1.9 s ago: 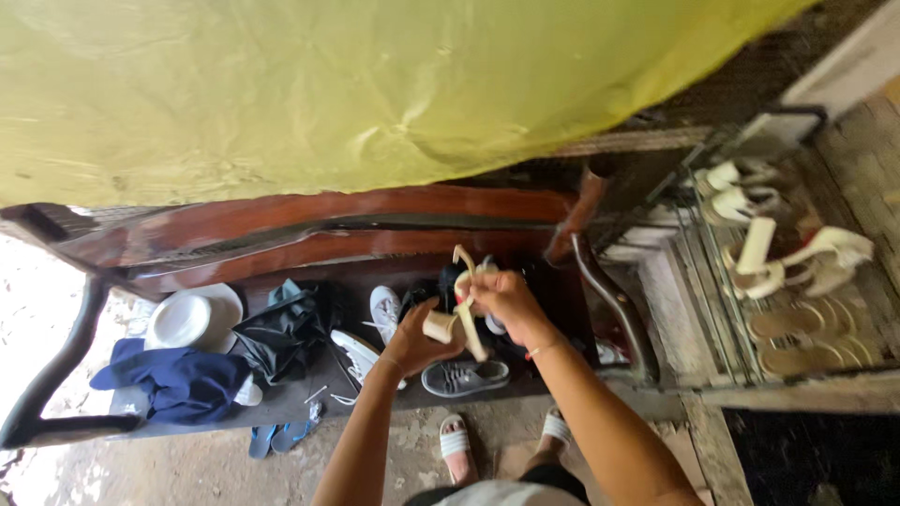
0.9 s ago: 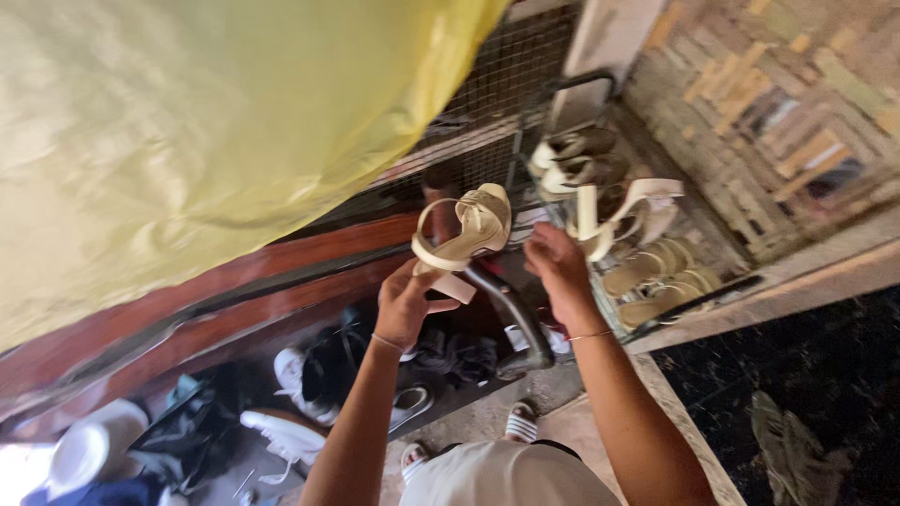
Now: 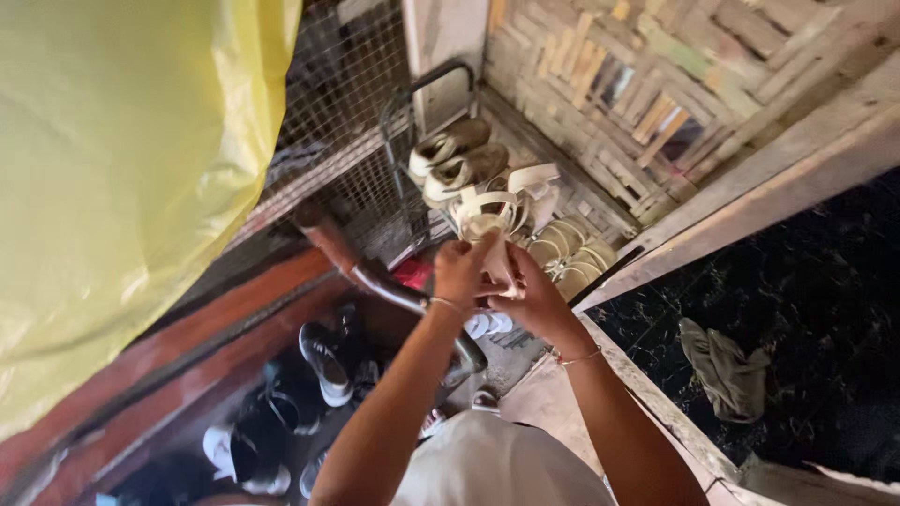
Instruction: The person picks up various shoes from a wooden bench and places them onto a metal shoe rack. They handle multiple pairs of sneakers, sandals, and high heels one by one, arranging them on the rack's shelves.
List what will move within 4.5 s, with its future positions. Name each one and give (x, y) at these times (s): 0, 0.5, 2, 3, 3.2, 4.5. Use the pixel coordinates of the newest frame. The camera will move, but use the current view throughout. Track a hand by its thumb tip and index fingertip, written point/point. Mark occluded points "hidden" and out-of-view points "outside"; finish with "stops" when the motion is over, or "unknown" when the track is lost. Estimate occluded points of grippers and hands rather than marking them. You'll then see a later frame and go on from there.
cream platform high-heel sandal: (489, 239) (586, 204) (571, 238) (554, 244) stops
cream platform high-heel sandal with red sole: (526, 186) (526, 186) (526, 186) (511, 200) (524, 220) (523, 225)
left hand: (489, 233)/(487, 247) (545, 216)/(536, 206) (561, 274)/(554, 243) (508, 237)/(477, 220) (527, 262)/(495, 246) (528, 260)/(506, 265)
right hand: (490, 302)/(496, 246) (623, 231)/(610, 198) (594, 233)/(586, 224) (559, 166)/(552, 142) (569, 180)/(559, 159) (562, 196)/(548, 170)

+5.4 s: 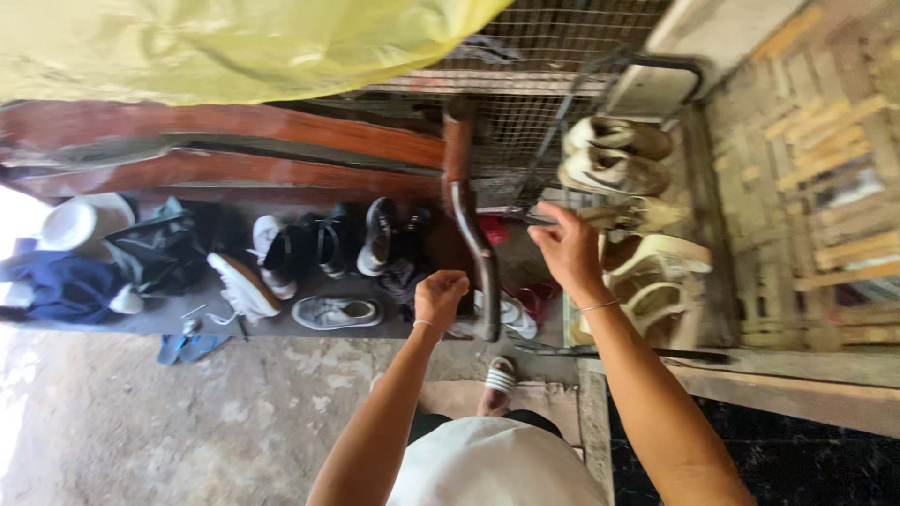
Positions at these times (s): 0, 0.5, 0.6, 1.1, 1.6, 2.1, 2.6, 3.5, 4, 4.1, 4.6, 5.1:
black lace-up shoe: (335, 242) (335, 242) (335, 242) (335, 242) (335, 242) (344, 236) (275, 278) (387, 250) (434, 244) (437, 239) (485, 211) (509, 198)
left hand: (462, 278)/(462, 276) (326, 282)/(324, 271) (320, 275)/(331, 270) (230, 303)/(253, 299) (225, 314)/(228, 306) (220, 301)/(226, 296) (247, 292)/(246, 267) (362, 311)/(359, 296) (399, 309)/(393, 293) (403, 304)/(398, 289) (447, 265)/(450, 259) (468, 248)/(486, 219)
right hand: (533, 231)/(540, 207) (335, 243)/(345, 224) (282, 269)/(289, 249) (315, 258)/(319, 269) (331, 284)/(338, 265) (339, 279)/(341, 274) (281, 278)/(284, 272) (341, 325)/(337, 323) (410, 317)/(425, 304) (423, 306)/(428, 298) (463, 258)/(453, 260) (495, 246)/(488, 243)

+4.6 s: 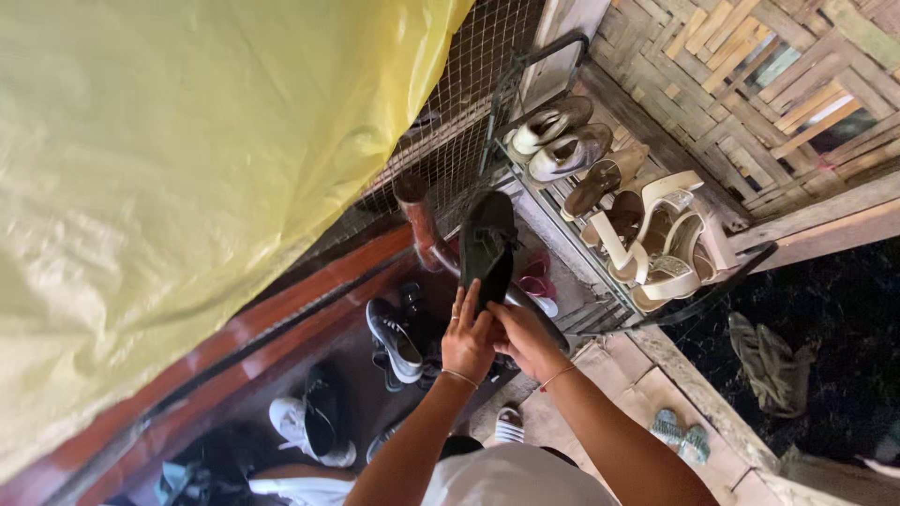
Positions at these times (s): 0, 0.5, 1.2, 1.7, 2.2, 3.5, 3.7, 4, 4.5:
black lace-up shoe: (487, 250) (492, 225) (520, 180) (512, 175) stops
left hand: (487, 322)/(487, 315) (489, 292)/(488, 256) (461, 260)/(441, 223) (452, 279)/(431, 244) (442, 289)/(431, 268) (310, 501)/(282, 504) outside outside/(284, 504) (305, 497)/(289, 490)
right hand: (494, 305)/(486, 312) (508, 273)/(500, 274) (525, 194)/(526, 193) (522, 182)/(520, 181) (502, 212)/(496, 213) (357, 402)/(357, 391) (347, 418)/(351, 413) (350, 414)/(370, 411) (346, 421)/(348, 429)

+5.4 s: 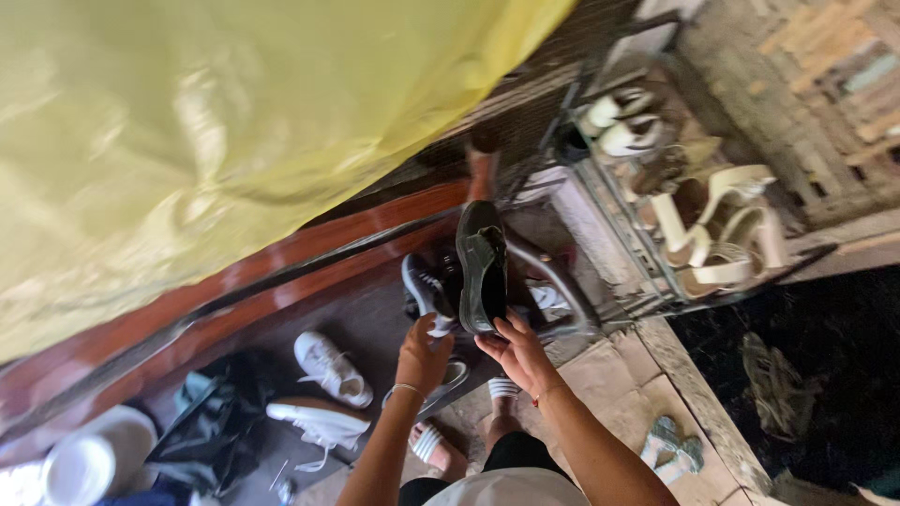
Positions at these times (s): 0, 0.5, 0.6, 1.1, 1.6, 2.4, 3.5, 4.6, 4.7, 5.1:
black lace-up shoe: (482, 267) (601, 206) (608, 198) (632, 163) (626, 147) (615, 170) stops
white canvas sneaker: (332, 370) (332, 370) (332, 370) (332, 370) (332, 370) (332, 370) (332, 370) (343, 352) (344, 352) (351, 366)
left hand: (449, 337)/(433, 314) (508, 290)/(494, 267) (517, 285)/(502, 263) (536, 273)/(520, 259) (542, 277)/(523, 266) (543, 270)/(526, 257) (385, 392)/(373, 388) (348, 418)/(339, 413) (347, 423)/(340, 417) (346, 420)/(329, 412)
right hand: (500, 323)/(494, 307) (584, 243)/(580, 238) (589, 230)/(585, 227) (626, 170)/(626, 171) (622, 150)/(627, 151) (629, 165)/(619, 173) (381, 349)/(379, 343) (363, 374)/(354, 373) (364, 367)/(356, 370) (364, 379)/(360, 381)

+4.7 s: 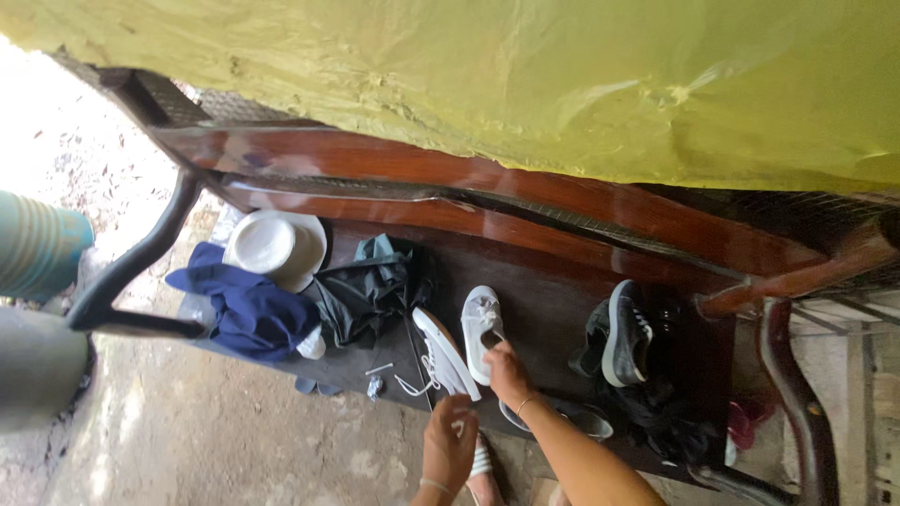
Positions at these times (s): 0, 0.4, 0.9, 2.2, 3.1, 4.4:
white canvas sneaker: (484, 332) (511, 362) (617, 352) outside outside outside
left hand: (474, 415)/(468, 402) (484, 418)/(471, 393) (594, 411)/(569, 356) outside outside outside
right hand: (492, 360)/(483, 358) (517, 386)/(512, 386) (608, 438)/(607, 438) outside outside outside

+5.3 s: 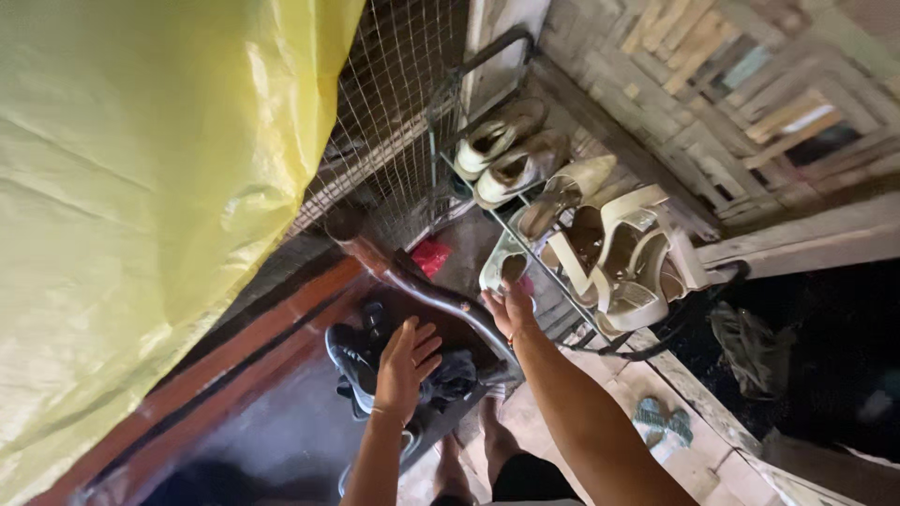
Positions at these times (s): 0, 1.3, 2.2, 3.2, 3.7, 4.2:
white canvas sneaker: (506, 263) (518, 237) (479, 265) hidden hidden hidden
white canvas sneaker with loose laces: outside outside outside (296, 479) (314, 463) outside
left hand: (403, 324)/(416, 316) (429, 345)/(436, 340) (358, 391)/(366, 386) outside outside outside
right hand: (506, 275)/(510, 271) (532, 229)/(524, 228) (389, 312)/(396, 317) outside/(289, 493) outside/(302, 470) outside

